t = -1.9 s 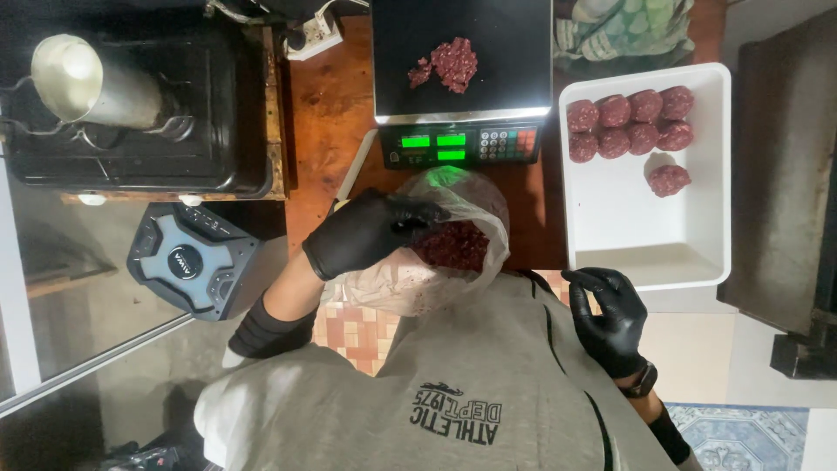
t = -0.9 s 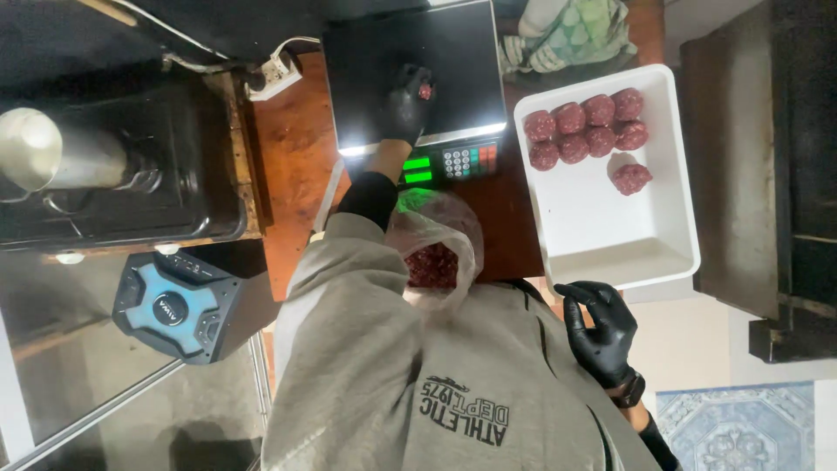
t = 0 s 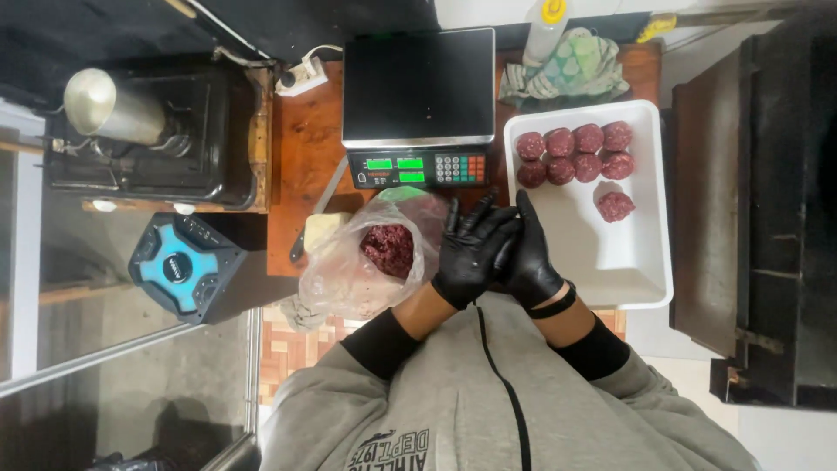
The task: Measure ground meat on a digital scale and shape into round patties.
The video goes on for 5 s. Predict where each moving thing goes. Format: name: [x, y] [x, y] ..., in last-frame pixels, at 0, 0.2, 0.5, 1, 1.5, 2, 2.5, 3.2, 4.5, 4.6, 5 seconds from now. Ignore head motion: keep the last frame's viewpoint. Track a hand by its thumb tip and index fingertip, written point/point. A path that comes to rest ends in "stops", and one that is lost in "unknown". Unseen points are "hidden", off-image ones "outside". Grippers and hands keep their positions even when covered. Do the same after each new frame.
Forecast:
clear plastic bag of ground meat: [379, 254] [379, 254] [379, 254] [379, 254] [379, 254] [379, 254] [379, 254] [379, 254] [358, 256] [351, 255] [352, 249]
ground meat portion: [507, 203] [533, 236] [577, 245] [580, 255] [580, 248] [542, 257] [566, 269] [548, 279] [562, 222] stops
left hand: [508, 249]/[517, 224] [535, 247]/[540, 217] [442, 125]/[431, 108] [451, 121]/[446, 110] [575, 249]/[568, 231] [535, 213]/[569, 209] [540, 234]/[576, 232] [528, 240]/[559, 238] [406, 221]/[404, 214] [403, 222]/[404, 210] [383, 285]/[384, 276]
right hand: [525, 193]/[495, 205] [543, 196]/[527, 206] [601, 216]/[584, 227] [607, 227]/[589, 235] [588, 223]/[576, 228] [569, 240]/[551, 240] [554, 257]/[563, 260] [532, 273]/[534, 261] [384, 232]/[391, 202] [373, 220]/[379, 207] [389, 239]/[393, 236]

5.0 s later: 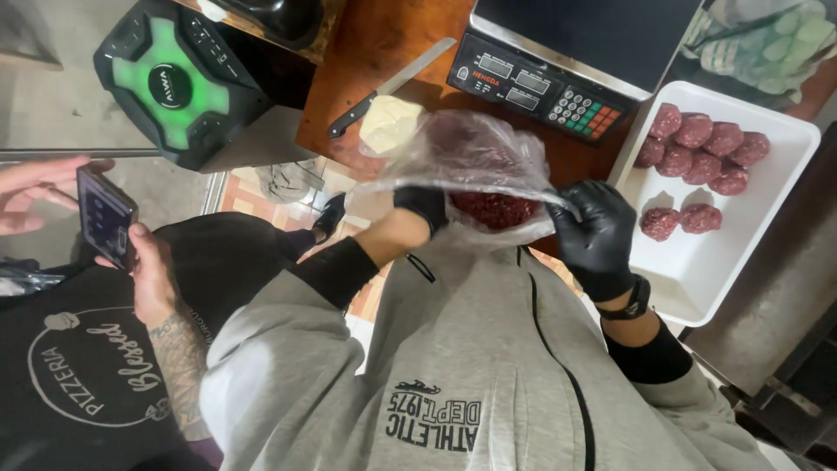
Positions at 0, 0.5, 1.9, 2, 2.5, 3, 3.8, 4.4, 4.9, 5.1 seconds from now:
clear plastic bag of ground meat: [471, 181] [485, 167] [510, 181] [507, 185] [495, 176] [502, 209] [492, 203] [489, 196] stops
ground meat portion: hidden hidden [468, 176] [465, 174] [477, 181] [474, 200] [458, 218] [581, 17] outside [613, 4]
left hand: [446, 216]/[446, 205] [498, 151]/[503, 150] [471, 155]/[482, 148] [463, 157]/[474, 149] [445, 204]/[456, 191] [482, 186]/[501, 167] [467, 199]/[475, 187] outside [604, 6]/outside outside
right hand: [551, 198]/[559, 197] [575, 182]/[589, 191] [599, 181]/[607, 191] [599, 181]/[606, 190] [582, 186]/[593, 186] [673, 185]/[686, 188] [650, 170]/[660, 170] [671, 294]/[673, 285] [673, 310]/[682, 298] [674, 304]/[682, 292]

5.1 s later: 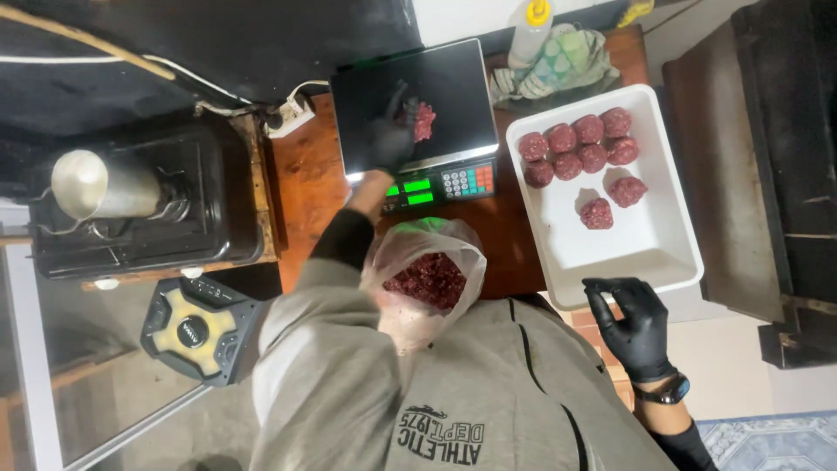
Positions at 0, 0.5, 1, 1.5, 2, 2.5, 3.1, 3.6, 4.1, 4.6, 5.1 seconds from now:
left hand: [416, 106]/[406, 84] [417, 314]/[425, 307] [436, 266]/[442, 252] [423, 288]/[428, 270] [387, 137]/[384, 132] [364, 123]/[365, 115] [369, 207]/[369, 193] [420, 273]/[423, 256] [402, 321]/[402, 309] [393, 307]/[394, 295] [430, 131]/[385, 100]
right hand: [594, 294]/[589, 281] [553, 281]/[549, 269] [541, 285]/[537, 276] [546, 288]/[543, 280] [541, 296]/[538, 284] [550, 299]/[548, 290] [532, 293]/[531, 284] [436, 281]/[424, 260] [440, 150]/[428, 139] [532, 196]/[530, 191] [596, 256]/[591, 246]

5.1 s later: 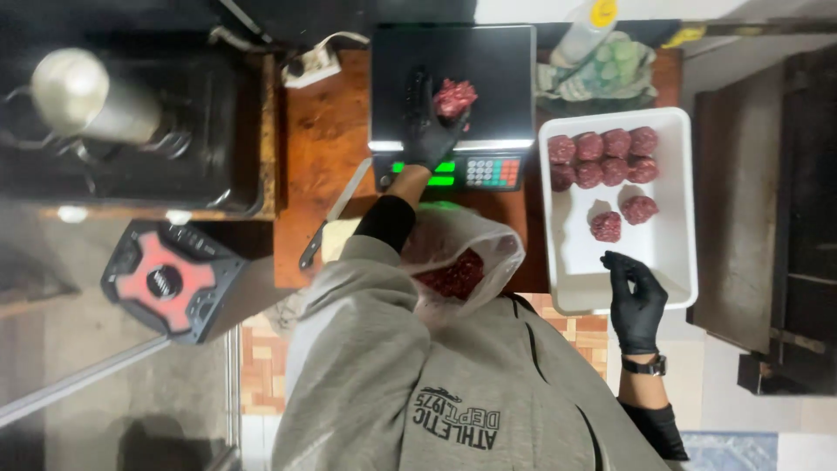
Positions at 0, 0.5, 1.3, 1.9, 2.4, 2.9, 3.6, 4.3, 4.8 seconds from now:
ground meat portion: [454, 99] [452, 82] [599, 274] [627, 261] [625, 277] [618, 305] [621, 292] [628, 295] [628, 289]
left hand: [466, 112]/[427, 70] [463, 80]/[462, 70] [630, 281]/[620, 257] [611, 236]/[610, 213] [599, 246]/[609, 231] [592, 254]/[617, 243] [579, 250]/[612, 246] [572, 244]/[603, 236] [577, 245]/[614, 237]
right hand: [615, 265]/[611, 254] [601, 270]/[595, 261] [610, 211]/[555, 214] [620, 224]/[609, 229] [653, 265]/[631, 257] [620, 276]/[605, 288] [616, 291]/[607, 285] [621, 302]/[630, 269] [615, 286]/[610, 275]

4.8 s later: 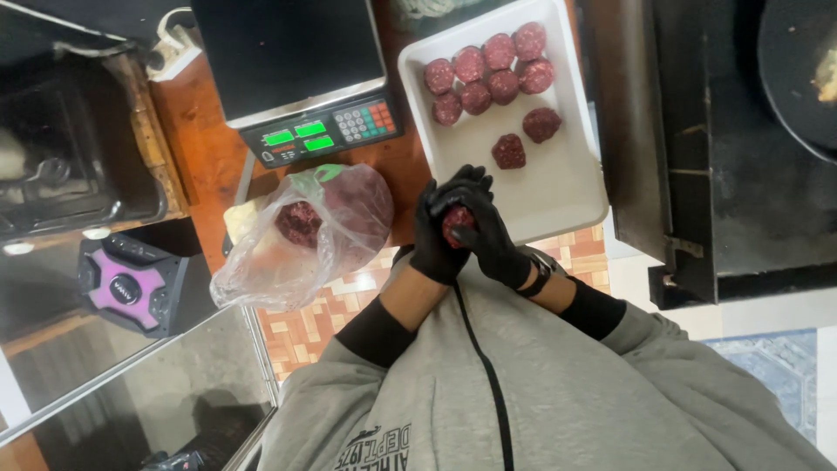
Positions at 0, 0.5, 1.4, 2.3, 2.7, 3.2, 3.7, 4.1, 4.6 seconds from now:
clear plastic bag of ground meat: [305, 233] [305, 233] [305, 233] [299, 221] [295, 225] [292, 228] [289, 227] [292, 230] [285, 234]
ground meat portion: [458, 225] [460, 229] [478, 181] [491, 179] stops
left hand: [431, 183]/[469, 167] [440, 187]/[470, 169] [415, 233]/[435, 218] [285, 200]/[291, 196] [283, 206]/[288, 200] [286, 226]/[289, 217] [288, 232]/[290, 221] [296, 241]/[296, 229] [309, 215]/[307, 202]
right hand: [448, 225]/[444, 213] [453, 223]/[455, 218] [470, 186]/[472, 181] [255, 220]/[249, 185] [244, 205]/[239, 197] [243, 215]/[231, 211] [253, 210]/[240, 204] [266, 207]/[253, 200] [263, 212]/[252, 205]

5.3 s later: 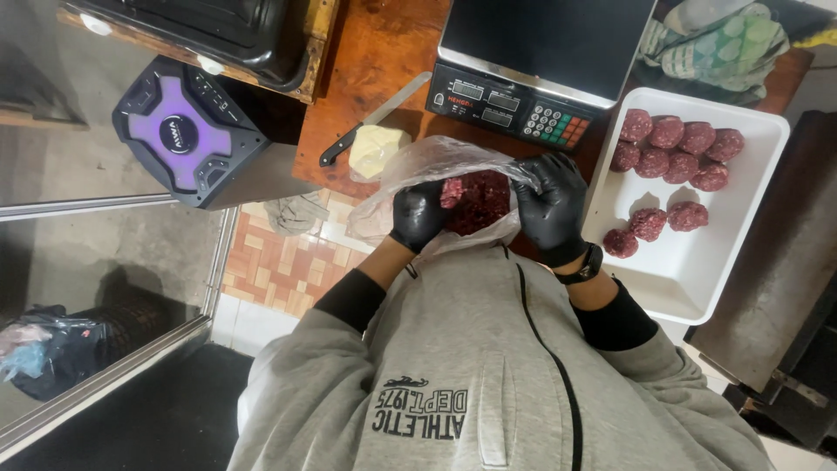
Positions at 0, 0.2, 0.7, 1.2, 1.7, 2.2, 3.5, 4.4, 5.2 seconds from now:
clear plastic bag of ground meat: [454, 194] [452, 192] [437, 187] stops
ground meat portion: hidden hidden hidden hidden [470, 208] [547, 159] [535, 21] stops
large clump of ground meat: [450, 192] [432, 192] [443, 200] [428, 206] [432, 215] [425, 215] [427, 208] [444, 220] [427, 231]
small bit of ground meat: hidden hidden hidden hidden hidden hidden hidden [479, 212] [580, 46]
left hand: [460, 200]/[455, 183] [449, 192]/[440, 181] [412, 180]/[429, 171] [412, 190]/[448, 178] [413, 196]/[451, 186] [402, 196]/[435, 183] [405, 193]/[434, 176] [429, 196]/[457, 183] [407, 208]/[433, 197]
right hand: [516, 175]/[517, 166] [518, 168]/[519, 163] [509, 191]/[517, 160] [454, 237]/[423, 221] [456, 226]/[455, 198] [587, 140]/[559, 123] [438, 240]/[431, 191] [471, 219]/[473, 202] [581, 50]/[588, 32]

